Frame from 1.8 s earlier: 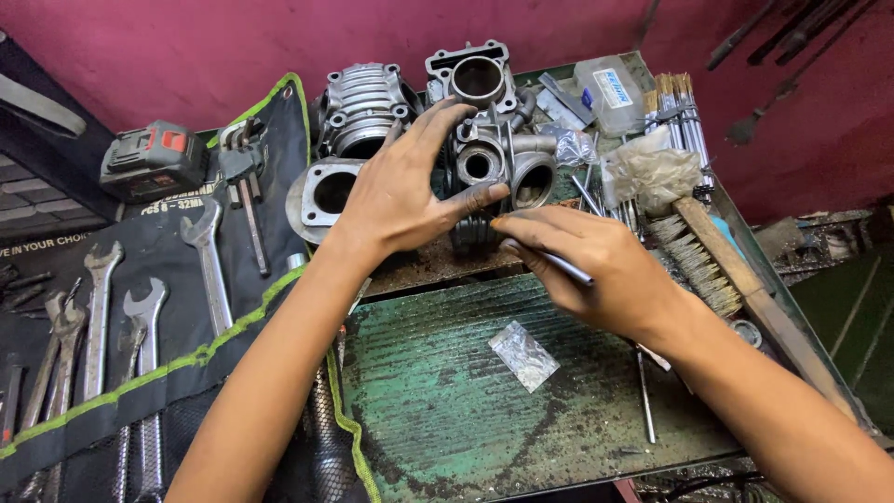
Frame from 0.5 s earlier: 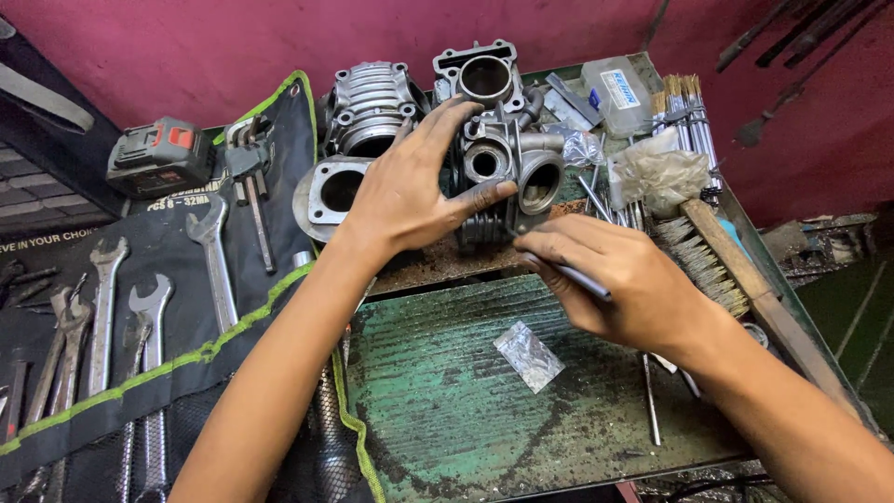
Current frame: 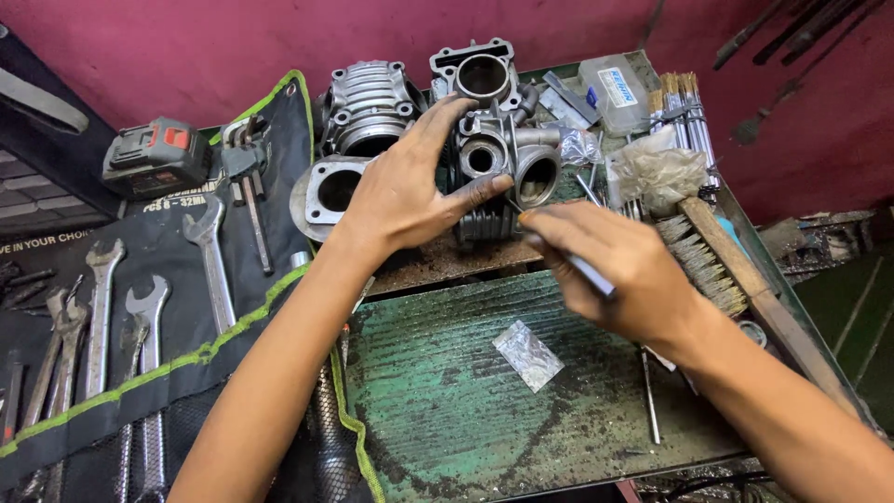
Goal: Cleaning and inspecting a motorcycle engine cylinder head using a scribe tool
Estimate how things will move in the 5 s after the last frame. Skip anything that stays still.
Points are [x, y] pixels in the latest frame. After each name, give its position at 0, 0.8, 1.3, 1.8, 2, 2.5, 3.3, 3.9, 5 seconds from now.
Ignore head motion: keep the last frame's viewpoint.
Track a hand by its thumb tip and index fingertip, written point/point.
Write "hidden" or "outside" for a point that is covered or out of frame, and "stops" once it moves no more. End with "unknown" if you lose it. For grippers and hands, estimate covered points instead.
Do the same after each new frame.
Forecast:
thin silver brush-like scribe tool: [562, 249] [578, 255] [555, 271] [591, 234] [595, 231] [588, 220] [604, 212] [565, 254] [585, 219]
right hand: [543, 250]/[524, 225] [550, 252]/[541, 235] [539, 269]/[526, 242] [568, 231]/[557, 203] [565, 230]/[553, 218] [559, 224]/[544, 200] [569, 203]/[553, 185] [539, 252]/[531, 236] [570, 217]/[547, 191]

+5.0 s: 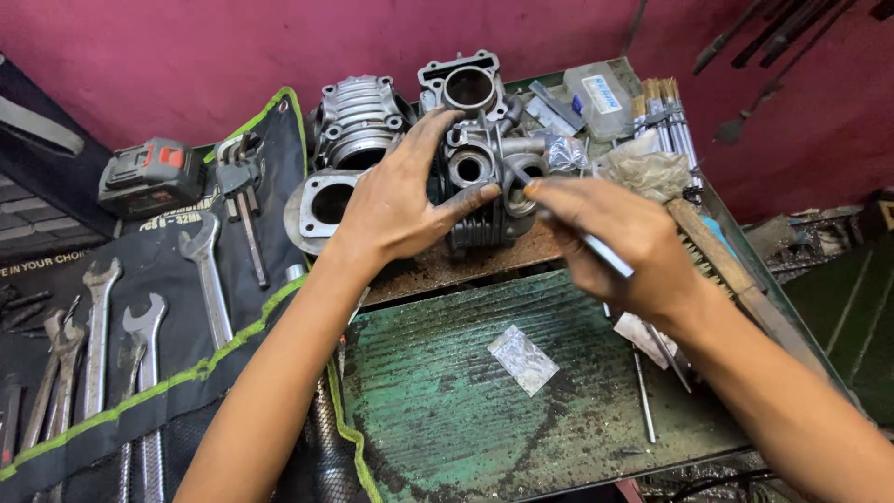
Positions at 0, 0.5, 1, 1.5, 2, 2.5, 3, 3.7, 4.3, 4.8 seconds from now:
thin silver brush-like scribe tool: [571, 224] [537, 272] [537, 250] [556, 252] [541, 282] [553, 265] [577, 211] [625, 211] [648, 221] [609, 244]
left hand: [494, 189]/[458, 110] [493, 192]/[458, 112] [493, 190]/[456, 110] [494, 190]/[457, 109] [493, 193]/[456, 112] [494, 192]/[456, 109] [497, 190]/[462, 83] [461, 275]/[506, 148] [496, 274]/[468, 130] [449, 274]/[451, 140]
right hand: [557, 222]/[534, 197] [551, 270]/[512, 251] [540, 247]/[519, 220] [548, 243]/[520, 216] [547, 280]/[514, 259] [537, 266]/[514, 257] [560, 210]/[542, 186] [601, 208]/[589, 187] [628, 214]/[613, 187] [581, 242]/[565, 226]

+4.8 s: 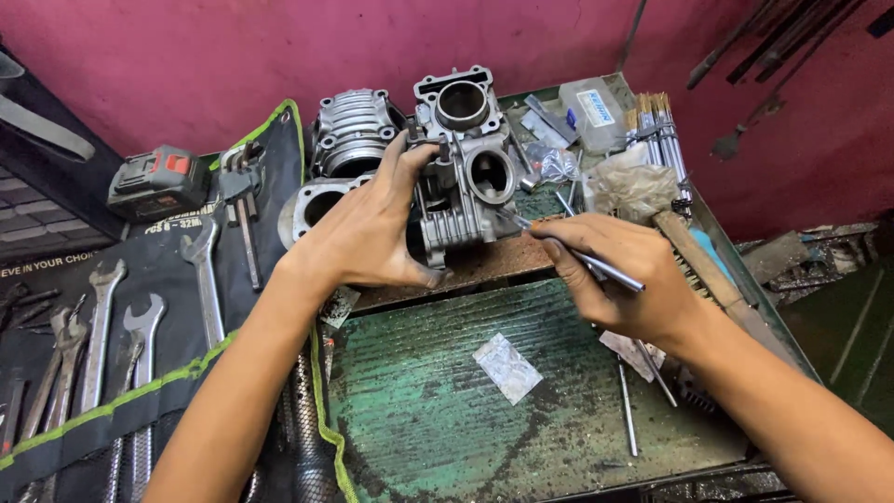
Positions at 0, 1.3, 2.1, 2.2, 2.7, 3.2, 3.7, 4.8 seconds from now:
thin silver brush-like scribe tool: [577, 253] [534, 297] [516, 306] [519, 314] [517, 326] [507, 314] [510, 319] [515, 306]
left hand: [431, 282]/[430, 151] [438, 287]/[429, 150] [439, 287]/[431, 144] [438, 285]/[431, 141] [462, 291]/[432, 138] [457, 303]/[429, 134] [453, 303]/[431, 134] [440, 289]/[433, 146]
right hand: [550, 250]/[534, 235] [533, 301]/[507, 271] [520, 313]/[490, 283] [513, 322]/[490, 295] [513, 329]/[495, 301] [509, 323]/[481, 291] [511, 329]/[480, 300] [503, 310]/[484, 287]

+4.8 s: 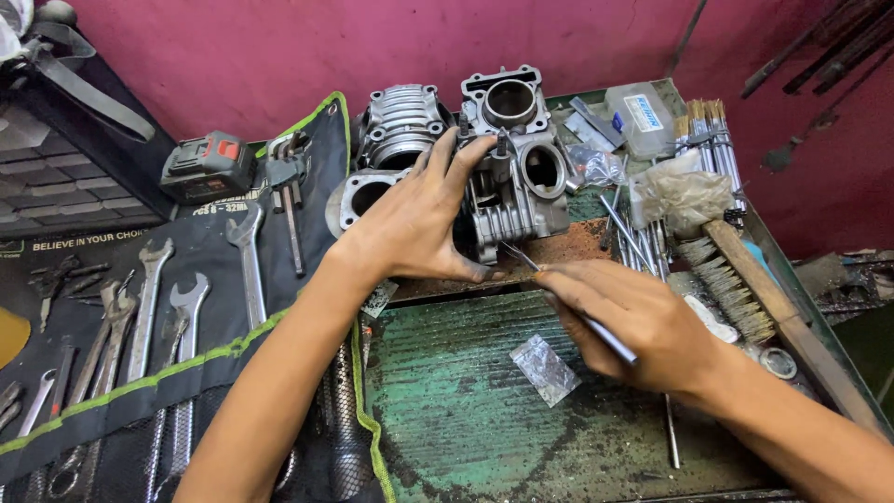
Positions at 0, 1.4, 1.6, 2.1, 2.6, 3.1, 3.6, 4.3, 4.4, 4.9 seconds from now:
thin silver brush-like scribe tool: [570, 303] [575, 294] [579, 302] [577, 291] [555, 329] [556, 317] [561, 315] [572, 303] [594, 303] [579, 309]
right hand: [557, 307]/[539, 282] [550, 299]/[539, 275] [557, 305]/[545, 281] [550, 300]/[539, 273] [562, 333]/[531, 306] [556, 328]/[530, 294] [555, 325]/[536, 292] [569, 308]/[543, 277] [582, 303]/[558, 272] [568, 317]/[546, 289]

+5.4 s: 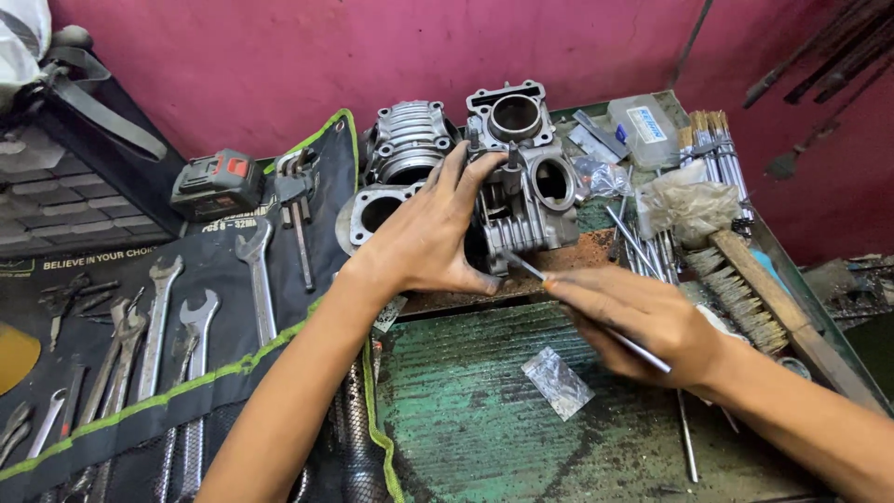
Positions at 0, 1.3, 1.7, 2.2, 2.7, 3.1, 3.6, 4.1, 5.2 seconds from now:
thin silver brush-like scribe tool: [588, 312] [623, 307] [615, 313] [583, 318] [587, 315] [582, 323] [580, 324] [583, 315] [588, 319]
right hand: [576, 320]/[555, 290] [609, 311]/[582, 274] [607, 320]/[578, 284] [575, 328]/[550, 297] [578, 319]/[554, 289] [573, 331]/[548, 298] [573, 337]/[548, 301] [577, 324]/[551, 294] [576, 327]/[553, 296]

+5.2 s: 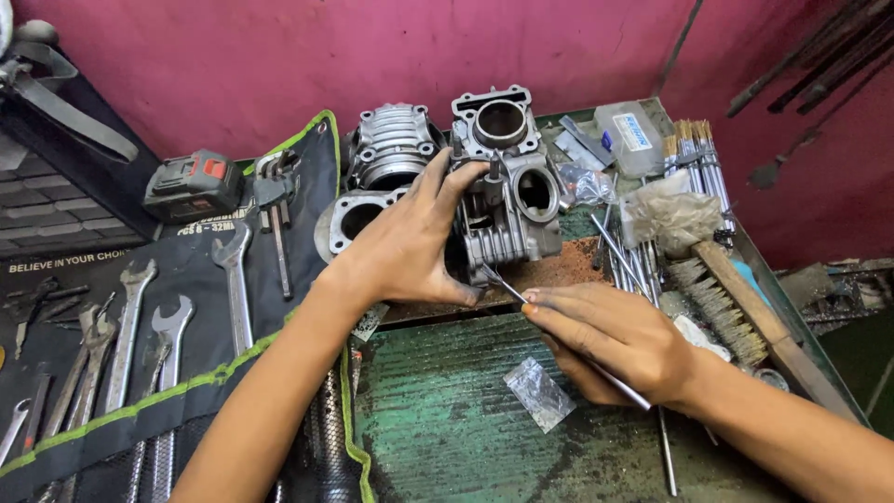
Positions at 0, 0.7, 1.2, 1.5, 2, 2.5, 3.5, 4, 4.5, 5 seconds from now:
thin silver brush-like scribe tool: [567, 337] [572, 323] [591, 312] [568, 335] [610, 314] [596, 320] [592, 330] [614, 333] [649, 281] [648, 278]
right hand: [555, 343]/[532, 313] [565, 331]/[539, 301] [570, 309]/[554, 284] [560, 343]/[536, 313] [593, 312]/[578, 286] [580, 319]/[557, 294] [572, 326]/[556, 301] [590, 322]/[573, 298] [617, 269]/[603, 251] [623, 265]/[606, 266]

